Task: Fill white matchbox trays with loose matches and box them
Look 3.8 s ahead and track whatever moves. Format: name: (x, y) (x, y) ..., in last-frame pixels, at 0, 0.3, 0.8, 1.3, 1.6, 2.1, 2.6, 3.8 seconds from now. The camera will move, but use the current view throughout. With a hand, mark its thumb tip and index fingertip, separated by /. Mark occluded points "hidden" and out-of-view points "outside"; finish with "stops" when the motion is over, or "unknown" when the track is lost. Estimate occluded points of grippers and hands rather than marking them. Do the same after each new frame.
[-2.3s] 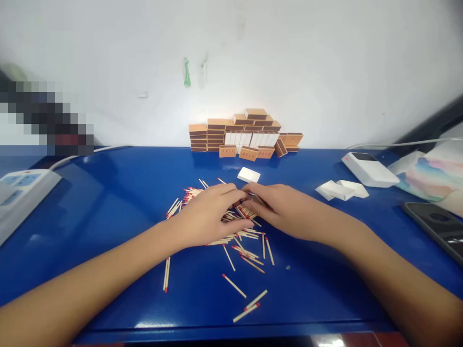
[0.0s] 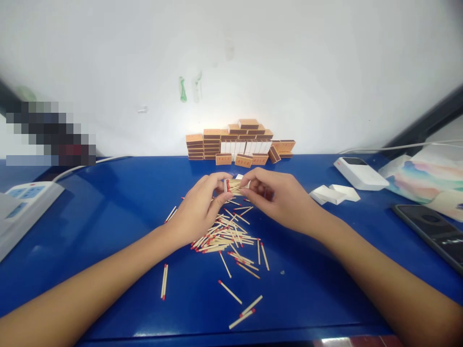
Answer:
white matchbox tray: (237, 186) (237, 187) (236, 188) (236, 188) (235, 188) (237, 189) (238, 193) (207, 171)
left hand: (230, 193)/(233, 179) (231, 194)/(234, 180) (230, 194)/(233, 181) (231, 193)/(234, 182) (231, 193)/(234, 183) (232, 194)/(236, 183) (236, 200)/(240, 189) (205, 173)/(203, 163)
right hand: (243, 192)/(242, 189) (243, 192)/(240, 188) (240, 198)/(241, 194) (238, 200)/(239, 194) (240, 199)/(243, 198) (241, 193)/(243, 195) (239, 193)/(239, 196) (252, 187)/(254, 179)

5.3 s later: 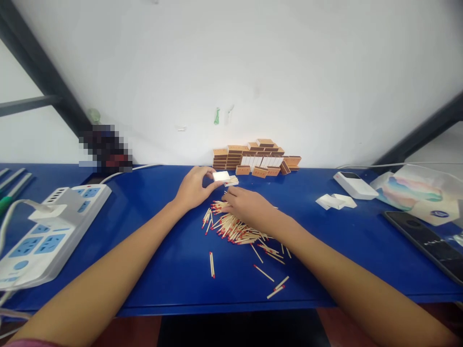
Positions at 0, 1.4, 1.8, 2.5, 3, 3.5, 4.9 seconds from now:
white matchbox tray: (221, 176) (230, 185) (231, 184) (229, 183) (230, 185) (233, 187) (235, 188)
bunch of red-tipped matches: (220, 206) (232, 184) (231, 183) (230, 182) (230, 186) (234, 187) (236, 188)
left hand: (221, 183)/(217, 175) (233, 193)/(230, 183) (230, 188)/(227, 180) (231, 187)/(226, 180) (231, 191)/(227, 181) (235, 194)/(230, 184) (234, 195)/(231, 183)
right hand: (224, 208)/(227, 204) (238, 186)/(239, 184) (243, 180)/(240, 181) (242, 181)/(242, 184) (239, 186)/(240, 191) (242, 180)/(241, 185) (244, 187)/(243, 189)

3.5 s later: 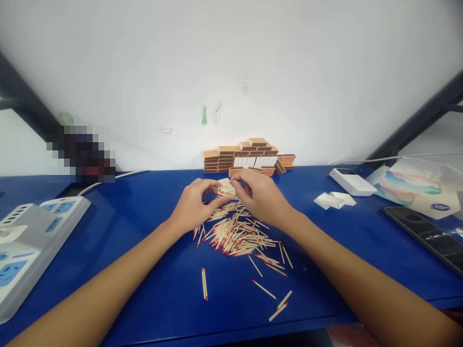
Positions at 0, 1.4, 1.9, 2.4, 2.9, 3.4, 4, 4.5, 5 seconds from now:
white matchbox tray: (225, 191) (228, 192) (232, 195) (230, 193) (230, 194) (230, 195) (230, 192) (233, 197) (231, 193)
right hand: (235, 182)/(233, 188) (237, 190)/(237, 192) (232, 197)/(235, 198) (235, 194)/(237, 197) (236, 192)/(239, 194) (236, 194)/(238, 198) (232, 192)/(233, 194) (229, 202)/(232, 204) (233, 190)/(238, 193)

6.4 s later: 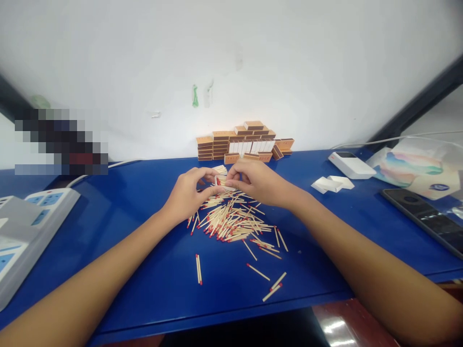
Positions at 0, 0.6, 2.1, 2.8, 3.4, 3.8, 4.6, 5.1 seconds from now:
few red-tipped matches: hidden hidden (225, 212) (226, 209) (233, 184) (229, 179) (230, 181) hidden
right hand: (226, 183)/(230, 186) (230, 175)/(228, 177) (226, 221)/(232, 214) (227, 212)/(236, 209) (230, 180)/(240, 184) (230, 173)/(239, 176) (230, 167)/(240, 176) (228, 176)/(236, 180)

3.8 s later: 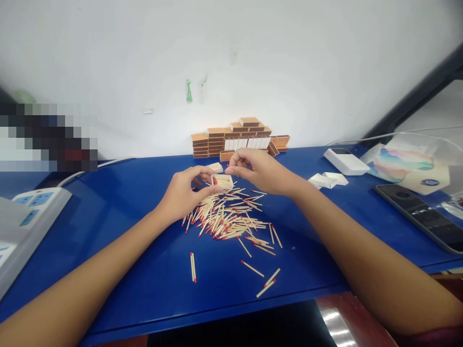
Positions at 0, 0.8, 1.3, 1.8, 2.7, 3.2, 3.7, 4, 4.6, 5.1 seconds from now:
white matchbox tray: (223, 181) (224, 183) (220, 179) (222, 180) (221, 182) (212, 172) (213, 171) (213, 171) (216, 175) (217, 173)
left hand: (222, 189)/(217, 176) (225, 190)/(218, 178) (219, 183)/(214, 173) (222, 187)/(217, 175) (221, 185)/(217, 176) (214, 177)/(207, 168) (214, 177)/(207, 170) (215, 177)/(206, 170) (218, 179)/(209, 171) (217, 180)/(209, 172)
right hand: (224, 171)/(233, 174) (224, 165)/(235, 173) (222, 174)/(231, 177) (223, 177)/(229, 180) (224, 181)/(226, 184) (236, 183)/(246, 183) (253, 201)/(245, 199) (247, 203)/(250, 202) (249, 214)/(260, 209) (250, 208)/(259, 209)

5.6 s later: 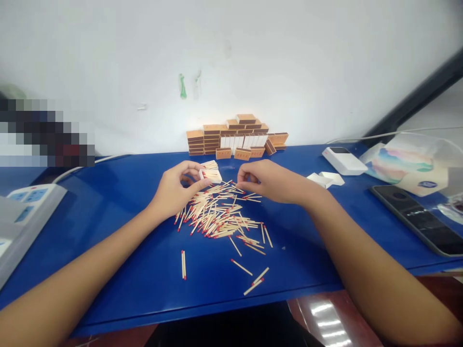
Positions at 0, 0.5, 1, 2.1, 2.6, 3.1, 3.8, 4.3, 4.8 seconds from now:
white matchbox tray: (211, 175) (211, 176) (211, 175) (213, 173) (216, 178) (206, 171) (204, 165) (198, 161) (197, 161)
brown matchbox sleeve: (242, 154) (242, 154) (242, 154) (242, 154) (242, 154) (242, 154) (242, 154) (226, 154) (242, 172)
red-tipped match: (237, 186) (237, 158) (237, 154) hidden hidden hidden hidden hidden hidden
left hand: (212, 182)/(205, 172) (212, 183)/(205, 173) (213, 181)/(205, 170) (211, 182)/(202, 170) (215, 187)/(208, 174) (203, 176)/(197, 166) (200, 171)/(195, 161) (198, 168)/(192, 160) (198, 164)/(189, 160)
right hand: (239, 184)/(243, 188) (241, 166)/(233, 159) (240, 154)/(234, 155) (221, 170)/(221, 171) (221, 174)/(222, 178) (260, 143)/(258, 147) (257, 141)/(255, 135) (238, 158)/(236, 155) (252, 177)/(250, 173)

